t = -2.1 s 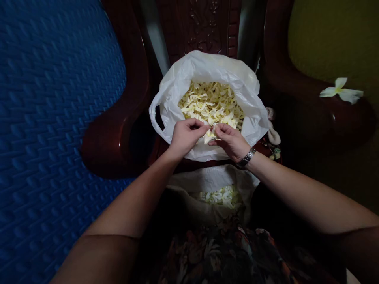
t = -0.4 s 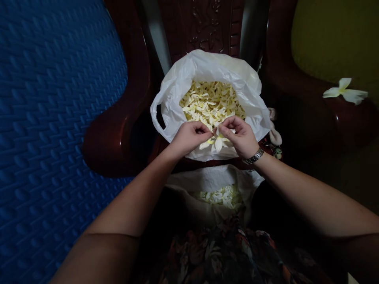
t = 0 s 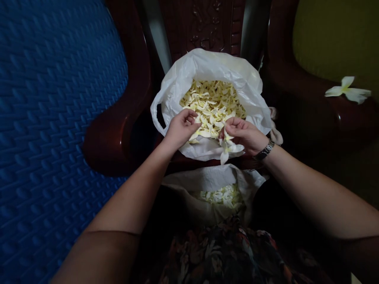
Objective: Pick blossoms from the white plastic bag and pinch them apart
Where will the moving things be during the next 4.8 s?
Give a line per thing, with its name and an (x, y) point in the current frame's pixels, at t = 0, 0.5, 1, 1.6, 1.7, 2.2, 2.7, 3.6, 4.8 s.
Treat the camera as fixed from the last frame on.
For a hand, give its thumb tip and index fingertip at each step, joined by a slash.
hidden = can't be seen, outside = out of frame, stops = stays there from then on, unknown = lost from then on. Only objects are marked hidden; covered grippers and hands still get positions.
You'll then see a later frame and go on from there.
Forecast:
white and yellow blossom: (194, 133) (199, 142) (207, 136) stops
left hand: (201, 125)/(198, 118) (207, 133)/(203, 125) (218, 139)/(219, 141) stops
right hand: (224, 128)/(226, 130) (221, 139)/(225, 141) (219, 135)/(225, 136) (218, 135)/(224, 136) stops

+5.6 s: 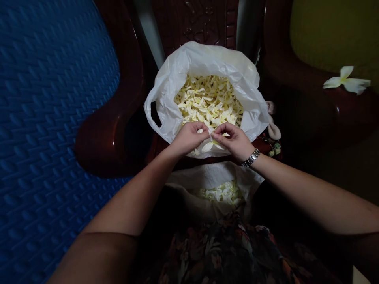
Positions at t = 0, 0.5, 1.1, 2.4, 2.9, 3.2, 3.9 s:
white and yellow blossom: (211, 142) (227, 138) hidden hidden hidden hidden hidden
white and yellow blossom: (200, 132) (200, 143) (201, 140) (216, 136) stops
left hand: (211, 133)/(208, 136) (203, 135)/(197, 138) (206, 131)/(210, 131) (214, 131)/(213, 133) (213, 131)/(212, 134) stops
right hand: (210, 134)/(216, 136) (225, 127)/(230, 127) (211, 144)/(209, 135) (215, 132)/(216, 135) stops

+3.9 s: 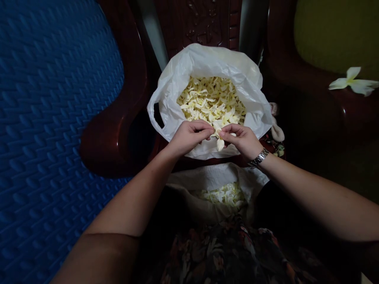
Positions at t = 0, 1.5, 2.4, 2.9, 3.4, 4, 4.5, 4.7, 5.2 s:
white and yellow blossom: (219, 136) (219, 136) (215, 140) (215, 138) (217, 138) (215, 138) (213, 133) (230, 134) (219, 141)
left hand: (216, 131)/(214, 137) (215, 130)/(213, 138) (210, 134)/(209, 136) (214, 132)/(214, 133) (215, 130)/(210, 127) (212, 132)/(216, 131) (202, 127)/(212, 127) (192, 121)/(201, 121) (219, 134)/(220, 135)
right hand: (216, 134)/(221, 136) (217, 133)/(220, 130) (212, 139)/(215, 133) (214, 136)/(218, 128) (217, 131)/(223, 128) (216, 133)/(221, 130) (223, 127)/(225, 129) (228, 122)/(230, 127) (221, 128)/(225, 128)

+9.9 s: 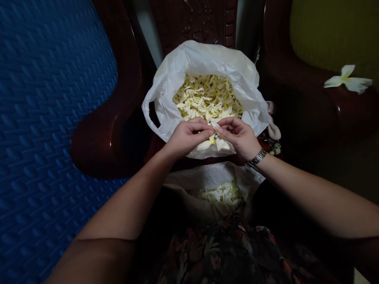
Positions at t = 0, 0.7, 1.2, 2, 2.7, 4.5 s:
left hand: (216, 133)/(216, 135) (214, 133)/(214, 137) (212, 132)/(213, 135) (212, 131)/(211, 137) (208, 136)/(210, 136) unknown
right hand: (215, 131)/(218, 126) (214, 131)/(218, 128) (214, 132)/(218, 128) (214, 133)/(217, 128) (212, 136)/(212, 134) (213, 162)/(212, 158)

